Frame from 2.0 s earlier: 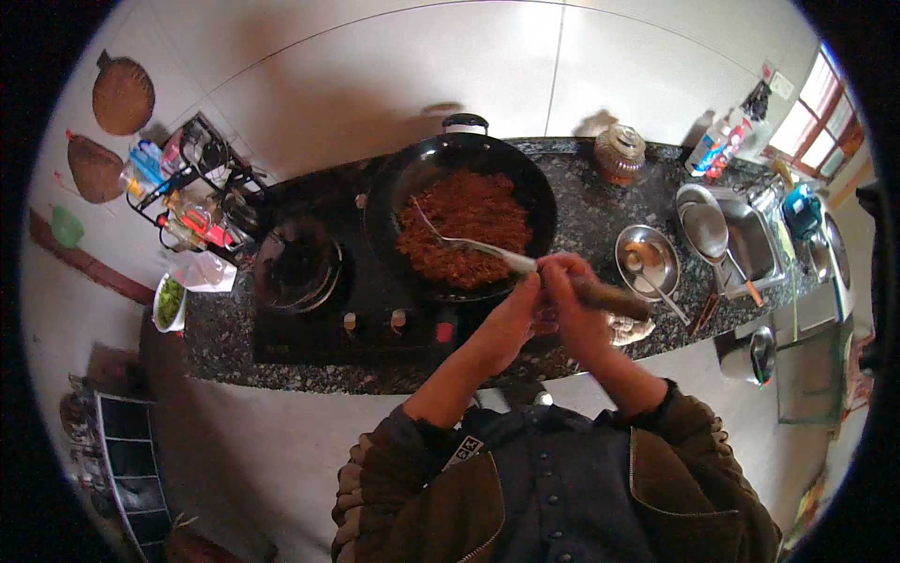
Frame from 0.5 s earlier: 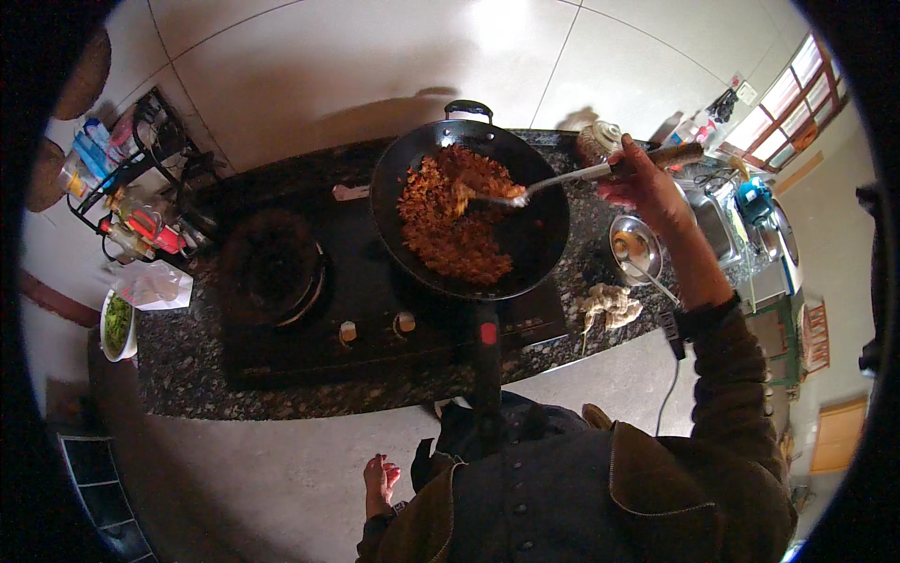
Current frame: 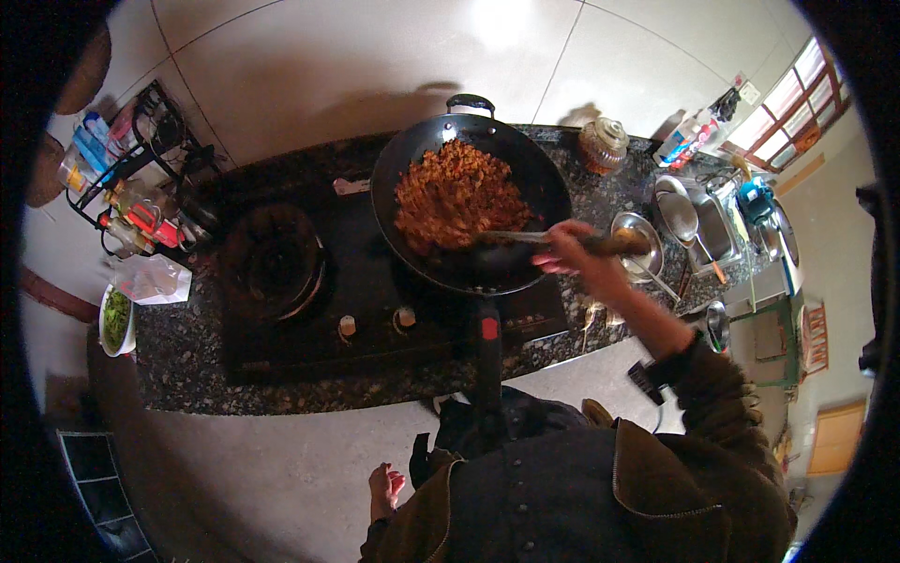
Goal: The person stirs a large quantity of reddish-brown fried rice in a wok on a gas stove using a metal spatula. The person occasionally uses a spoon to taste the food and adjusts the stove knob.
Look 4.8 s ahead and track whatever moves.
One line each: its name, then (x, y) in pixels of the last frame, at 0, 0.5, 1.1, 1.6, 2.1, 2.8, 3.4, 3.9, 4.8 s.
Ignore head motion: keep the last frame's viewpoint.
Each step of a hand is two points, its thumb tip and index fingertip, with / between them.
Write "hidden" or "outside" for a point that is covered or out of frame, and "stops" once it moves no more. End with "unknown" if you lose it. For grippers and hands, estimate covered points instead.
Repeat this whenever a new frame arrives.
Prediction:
metal spatula with wooden handle: (541, 238) (583, 191) (562, 199) (589, 184) (512, 161) (561, 235) (587, 209) (504, 220) (542, 209)
right hand: (559, 226)/(550, 228) (630, 170)/(615, 183) (579, 202)/(574, 198) (611, 194)/(605, 185) (532, 174)/(523, 165) (588, 222)/(578, 223) (627, 188)/(611, 197) (540, 222)/(530, 220) (564, 212)/(556, 208)

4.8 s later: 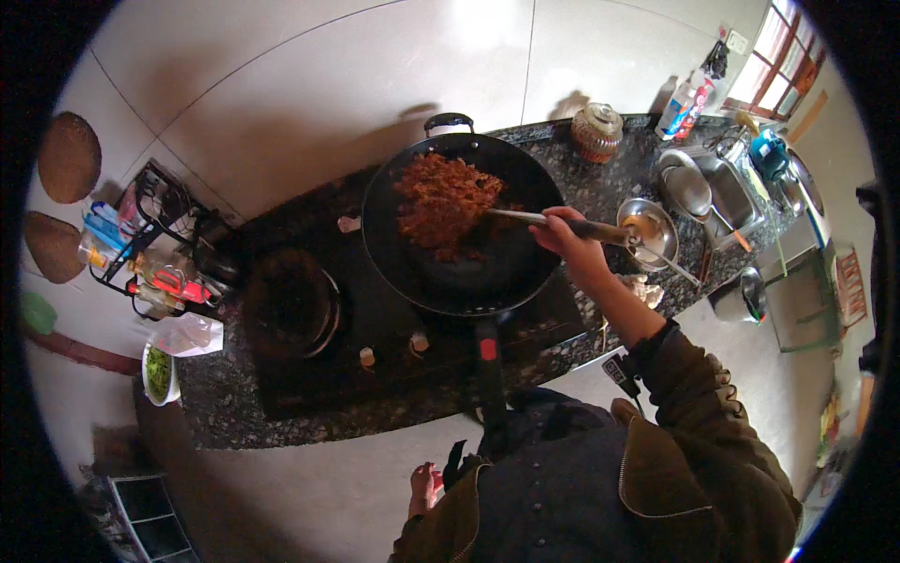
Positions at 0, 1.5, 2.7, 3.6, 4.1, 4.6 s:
metal spatula with wooden handle: (532, 218) (567, 207) (521, 225) (493, 202) (533, 174) (523, 187)
small red and white packet: (436, 486) (442, 493) (443, 490) (452, 500) (448, 496) (445, 495)
left hand: (431, 463)/(435, 464) (440, 467)/(441, 467) (442, 464)/(446, 468) stops
right hand: (554, 218)/(547, 214) (588, 219)/(583, 213) (557, 239)/(551, 231) (521, 240)/(511, 227) (547, 196)/(545, 187) (544, 214)/(538, 203)

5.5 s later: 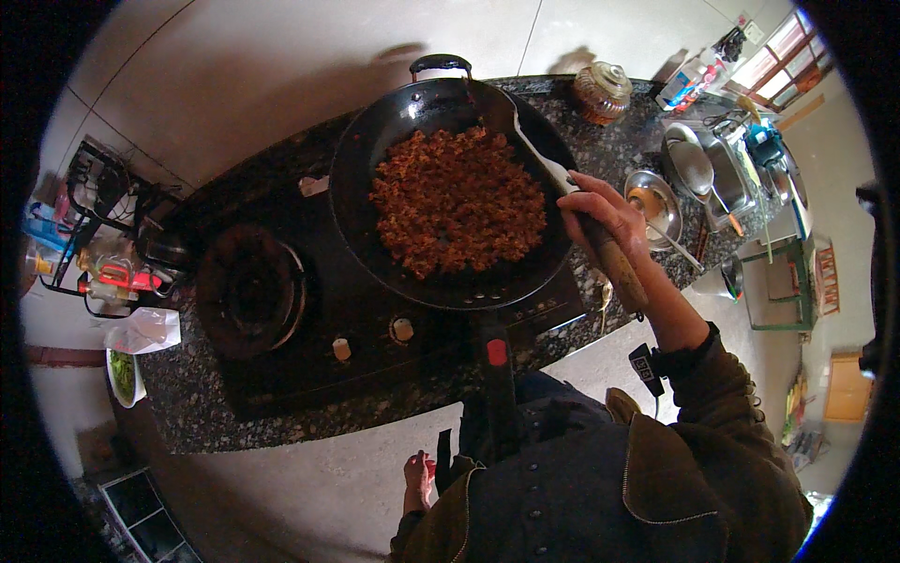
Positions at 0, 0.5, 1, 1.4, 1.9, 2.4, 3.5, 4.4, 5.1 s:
metal spatula with wooden handle: (555, 173) (579, 173) (522, 188) (531, 192) (579, 214) (516, 234) (548, 248) (572, 278) (614, 294)
small red and white packet: (427, 477) (426, 474) (421, 474) (420, 464) (427, 463) stops
right hand: (574, 214)/(569, 200) (598, 222)/(593, 206) (554, 236)/(538, 221) (551, 241)/(542, 227) (599, 260)/(588, 252) (557, 290)/(539, 279) (587, 298)/(566, 289) (613, 327)/(593, 318) (661, 354)/(649, 351)

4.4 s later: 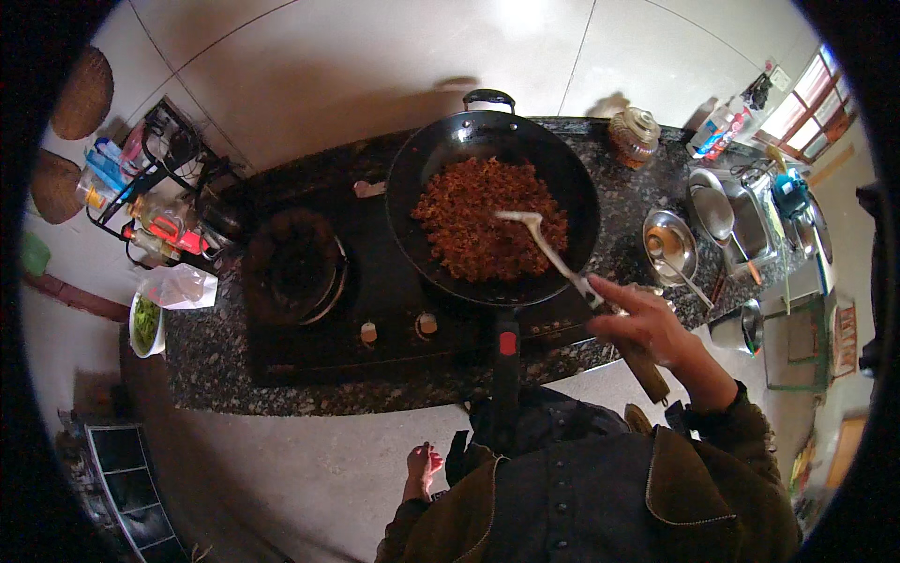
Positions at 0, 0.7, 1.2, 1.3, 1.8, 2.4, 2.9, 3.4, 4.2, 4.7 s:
metal spatula with wooden handle: (579, 284) (617, 305) (625, 294) (614, 286) (655, 196) (639, 159) (613, 162) (630, 156) (521, 249) (521, 249)
left hand: (427, 443)/(433, 447) (424, 446)/(429, 449) (424, 436)/(429, 441) (424, 436)/(430, 441) (425, 441)/(429, 445) (422, 444)/(426, 447) (421, 437)/(428, 444) (417, 446)/(426, 454) (465, 364)/(470, 373) (588, 395)/(581, 399)
right hand: (614, 336)/(597, 325) (659, 368)/(646, 362) (652, 357)/(651, 349) (645, 333)/(644, 329) (705, 219)/(700, 211) (653, 155)/(651, 152) (621, 175)/(624, 169) (648, 160)/(649, 151) (580, 312)/(570, 298) (720, 419)/(724, 408)

